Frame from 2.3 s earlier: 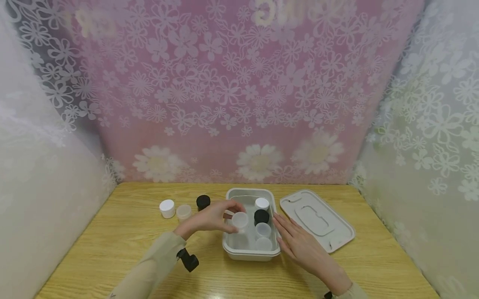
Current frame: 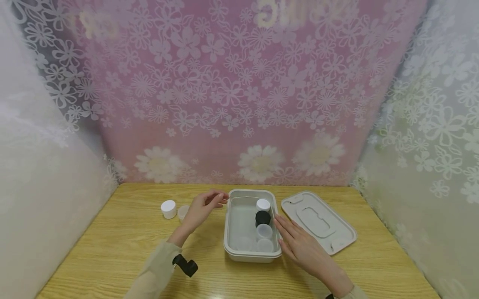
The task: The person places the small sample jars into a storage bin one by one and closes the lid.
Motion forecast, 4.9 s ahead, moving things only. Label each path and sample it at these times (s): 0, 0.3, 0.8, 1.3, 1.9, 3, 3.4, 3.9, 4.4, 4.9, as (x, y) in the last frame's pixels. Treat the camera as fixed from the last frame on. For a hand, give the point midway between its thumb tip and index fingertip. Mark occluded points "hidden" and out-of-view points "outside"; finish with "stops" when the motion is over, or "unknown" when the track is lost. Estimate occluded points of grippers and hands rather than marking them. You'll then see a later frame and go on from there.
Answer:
small white jar: (168, 208) (168, 208) (168, 208) (168, 208) (167, 206) (194, 196) (213, 197) (233, 202) (243, 214) (246, 223)
left hand: (231, 195) (210, 188) (178, 188) (174, 201) (174, 203) (200, 194) (219, 195) (239, 202) (250, 213) (253, 223)

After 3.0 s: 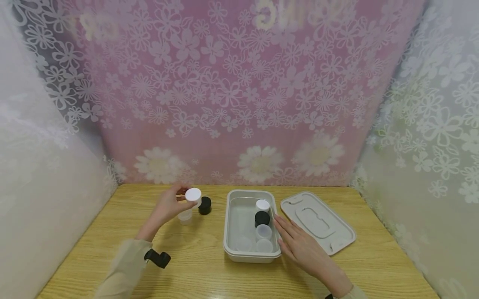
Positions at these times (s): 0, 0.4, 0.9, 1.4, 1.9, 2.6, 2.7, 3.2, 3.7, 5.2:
small white jar: (193, 197) (212, 198) (232, 203) (242, 214) (246, 224) (245, 231) stops
left hand: (200, 195) (218, 196) (238, 202) (249, 214) (252, 224) (250, 230) (251, 229) (247, 205) (226, 193) (193, 212)

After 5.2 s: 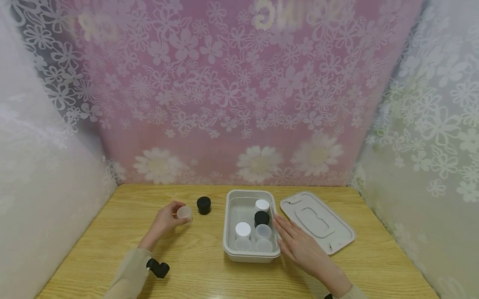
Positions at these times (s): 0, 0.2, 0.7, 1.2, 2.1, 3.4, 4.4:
small clear jar: (184, 215) (184, 213) (192, 204) (213, 199) (238, 204) (244, 217) (243, 216)
left hand: (193, 212) (193, 210) (201, 201) (222, 196) (247, 204) (251, 217) (231, 185)

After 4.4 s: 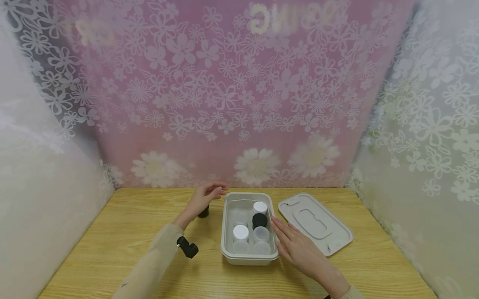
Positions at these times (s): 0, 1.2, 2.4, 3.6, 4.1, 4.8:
small black jar: (204, 212) (201, 208) (222, 191) (239, 202) (239, 204) (238, 207)
left hand: (229, 187) (208, 204) (229, 190) (246, 202) (247, 204) (244, 209)

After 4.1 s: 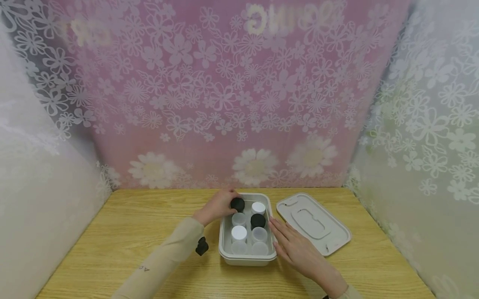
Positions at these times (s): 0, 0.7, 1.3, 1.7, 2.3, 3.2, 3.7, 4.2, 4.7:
white plastic bin lid: (313, 223) (313, 223) (313, 223) (313, 223) (313, 223) (313, 223) (314, 224) (321, 222) (325, 207)
left hand: (245, 205) (243, 209) (243, 198) (251, 199) (291, 211) (316, 246) (313, 247) (316, 242) (313, 223)
right hand: (276, 232) (276, 233) (276, 232) (278, 230) (319, 213) (345, 213) (345, 218) (354, 223) unknown

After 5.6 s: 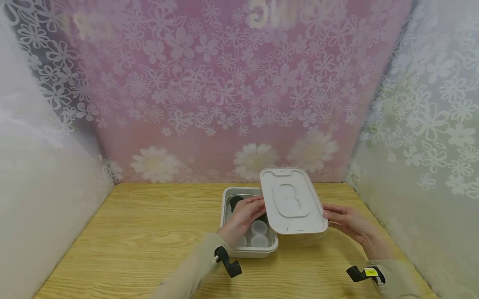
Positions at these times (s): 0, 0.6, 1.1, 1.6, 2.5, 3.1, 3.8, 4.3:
white plastic bin lid: (292, 200) (277, 201) (271, 188) (269, 179) (270, 180) (261, 194) (256, 199) (249, 210)
left hand: (270, 198) (254, 194) (249, 183) (247, 179) (245, 182) (236, 187) (232, 186) (228, 200)
right hand: (326, 210) (311, 210) (305, 200) (301, 193) (300, 188) (291, 190) (288, 192) (281, 200)

